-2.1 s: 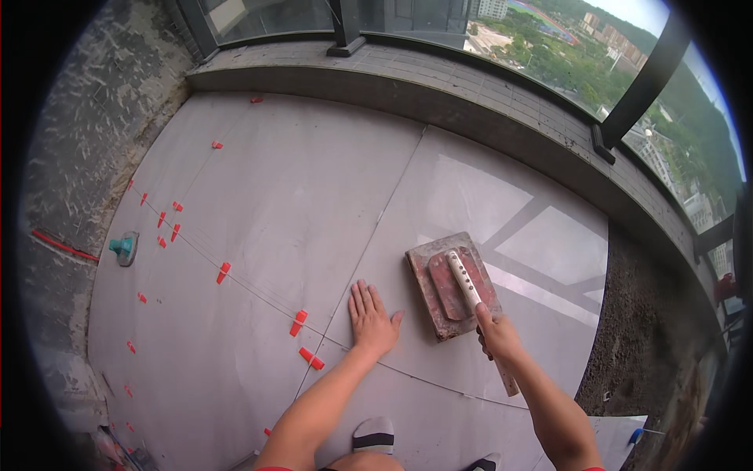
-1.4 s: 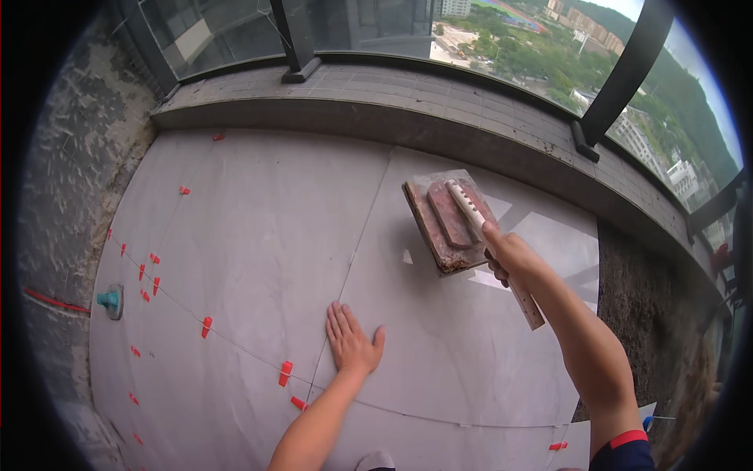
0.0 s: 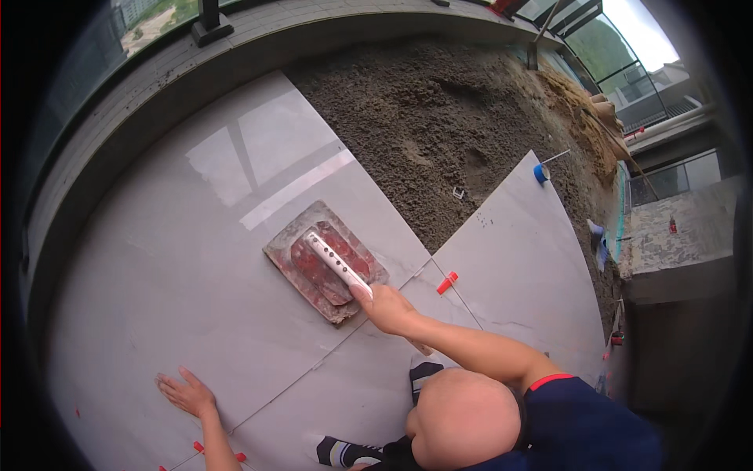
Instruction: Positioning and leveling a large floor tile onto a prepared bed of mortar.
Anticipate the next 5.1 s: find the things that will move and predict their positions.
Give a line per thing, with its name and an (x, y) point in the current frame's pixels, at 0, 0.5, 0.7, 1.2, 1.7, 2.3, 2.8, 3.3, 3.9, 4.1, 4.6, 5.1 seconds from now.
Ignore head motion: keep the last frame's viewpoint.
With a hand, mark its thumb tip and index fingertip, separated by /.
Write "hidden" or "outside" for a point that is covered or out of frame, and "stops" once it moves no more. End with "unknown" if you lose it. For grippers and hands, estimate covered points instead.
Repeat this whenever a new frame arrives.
red rubber tile beater with white handle: (327, 263) (340, 251) (314, 255) (312, 268) (309, 288) (361, 74) (279, 289) (244, 321) (207, 324) (196, 329) (126, 202) (211, 56)
left hand: (179, 367)/(157, 374) (199, 359)/(171, 359) (243, 352)/(208, 338) (246, 353)/(211, 337) (249, 357)/(213, 340) unknown
right hand: (349, 279)/(366, 296) (370, 288)/(381, 306) (353, 271)/(364, 294) (349, 277)/(362, 296) (341, 306)/(357, 314) (443, 154)/(420, 208) (319, 285)/(350, 305) (276, 309)/(314, 319) (226, 319)/(267, 319) (216, 315)/(255, 324) (149, 212)/(179, 230) (236, 109)/(250, 146)

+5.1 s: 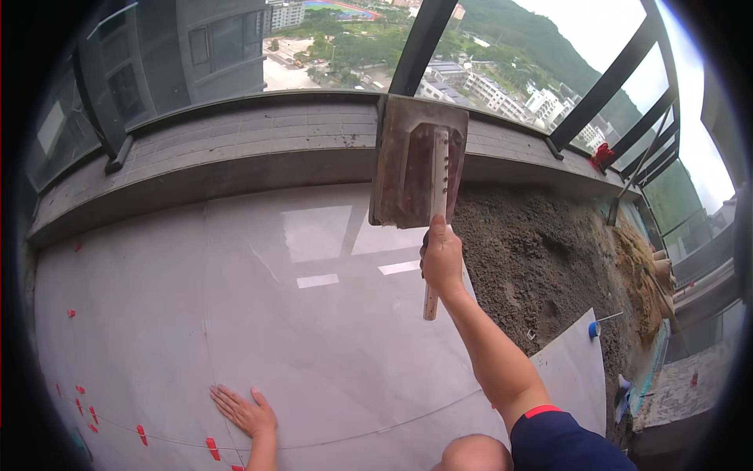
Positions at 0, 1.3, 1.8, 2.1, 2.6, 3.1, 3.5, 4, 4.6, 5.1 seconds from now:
red rubber tile beater with white handle: (424, 165) (355, 352) (327, 385) (287, 367) (264, 404) (253, 412) (311, 392) (400, 357) (420, 310) (449, 337)
left hand: (251, 391)/(217, 386) (257, 390)/(221, 387) (333, 453)/(291, 439) (336, 459)/(292, 443) (336, 459)/(294, 441) (335, 459)/(294, 442) (333, 459)/(290, 441) (328, 464)/(286, 446) (338, 430)/(307, 395) (335, 432)/(305, 395)
right hand: (432, 221)/(424, 251) (387, 355)/(405, 376) (361, 391)/(384, 394) (376, 388)/(397, 401) (340, 403)/(373, 415) (306, 406)/(341, 419) (340, 400)/(366, 402) (432, 387)/(440, 397) (462, 370)/(453, 381) (478, 360)/(469, 381)

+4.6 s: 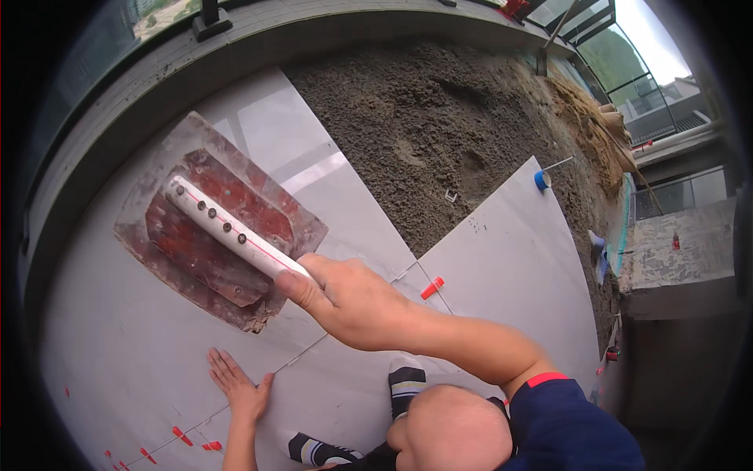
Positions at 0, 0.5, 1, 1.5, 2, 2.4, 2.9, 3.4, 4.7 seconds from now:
red rubber tile beater with white handle: (220, 224) (301, 239) (287, 274) (318, 175) (242, 239) (241, 247) (161, 180) (92, 130) (131, 241)
left hand: (269, 377)/(220, 352) (267, 380)/(218, 353) (260, 376)/(213, 351) (181, 341)/(150, 351) (170, 342)/(145, 359) (170, 335)/(143, 352) (172, 335)/(146, 353) unknown
right hand: (299, 287)/(320, 298) (348, 260)/(361, 287) (313, 293)/(332, 309) (427, 204)/(424, 248) (318, 233)/(343, 276) (277, 249)/(304, 278) (192, 209)/(221, 231) (128, 181)/(157, 210) (147, 250)/(178, 261)

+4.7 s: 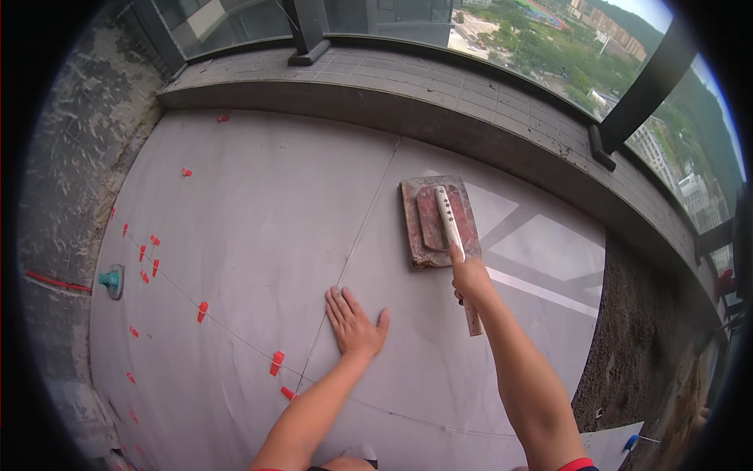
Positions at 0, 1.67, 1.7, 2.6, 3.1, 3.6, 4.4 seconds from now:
red rubber tile beater with white handle: (441, 223) (668, 252) (674, 262) (512, 396) (640, 344) (596, 374) (530, 390)
left hand: (383, 312)/(341, 291) (368, 304)/(336, 284) (367, 304)/(335, 283) (363, 301)/(331, 280) (405, 372)/(406, 342) (403, 369)/(402, 340) (407, 379)/(408, 339)
right hand: (454, 251)/(458, 281) (656, 329)/(631, 349) (652, 344)/(626, 360) (511, 424)/(496, 436) (601, 439)/(572, 437) (583, 427)/(556, 437) (529, 420)/(506, 435)

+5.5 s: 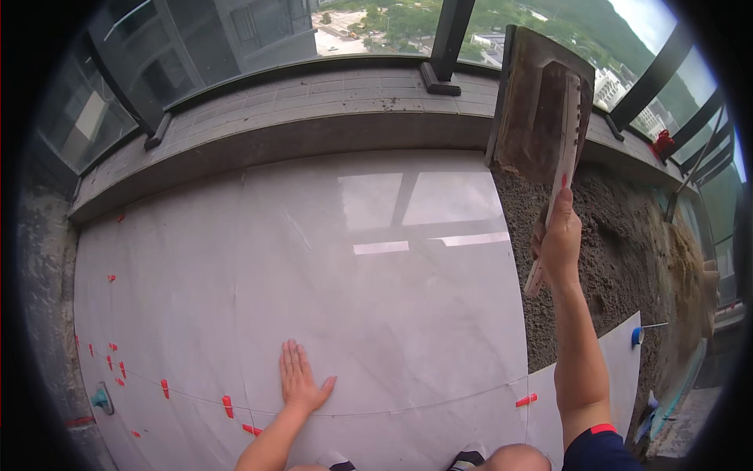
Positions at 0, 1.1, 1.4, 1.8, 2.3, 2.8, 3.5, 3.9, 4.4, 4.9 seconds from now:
red rubber tile beater with white handle: (545, 114) (370, 331) (306, 308) (297, 352) (311, 341) (383, 279) (288, 181) (296, 223) (409, 278) (472, 263)
right hand: (559, 195)/(539, 228) (407, 347)/(428, 367) (388, 355)/(413, 376) (338, 360)/(368, 381) (341, 358)/(372, 363) (416, 298)/(429, 329) (318, 192)/(333, 228) (300, 230)/(313, 257) (411, 298)/(411, 320) (446, 322)/(450, 329)

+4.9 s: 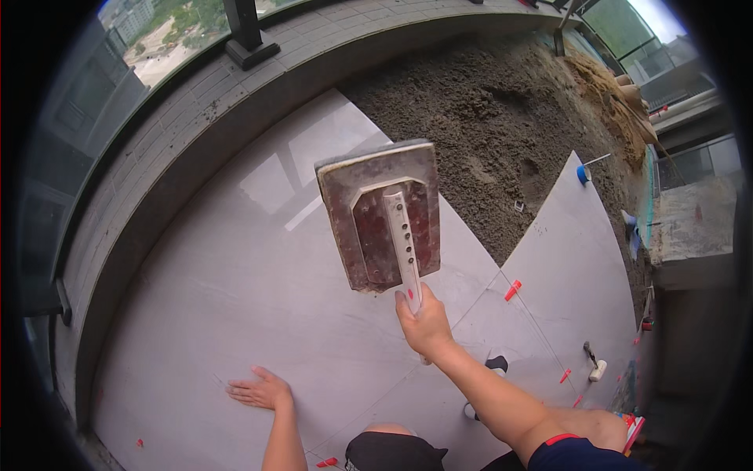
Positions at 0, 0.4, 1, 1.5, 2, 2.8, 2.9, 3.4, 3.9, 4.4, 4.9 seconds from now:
red rubber tile beater with white handle: (384, 220) (354, 270) (447, 201) (390, 277) (391, 276) (393, 273) (392, 273) (393, 265) (409, 295) (479, 200) (415, 255)
right hand: (395, 295)/(403, 295) (373, 323)/(383, 319) (452, 281)/(447, 293) (407, 320)/(415, 326) (408, 302)/(415, 322) (411, 290)/(424, 314) (419, 277)/(428, 306) (419, 290)/(423, 313) (424, 329)/(424, 345) (516, 280)/(492, 313) (455, 307)/(440, 335)

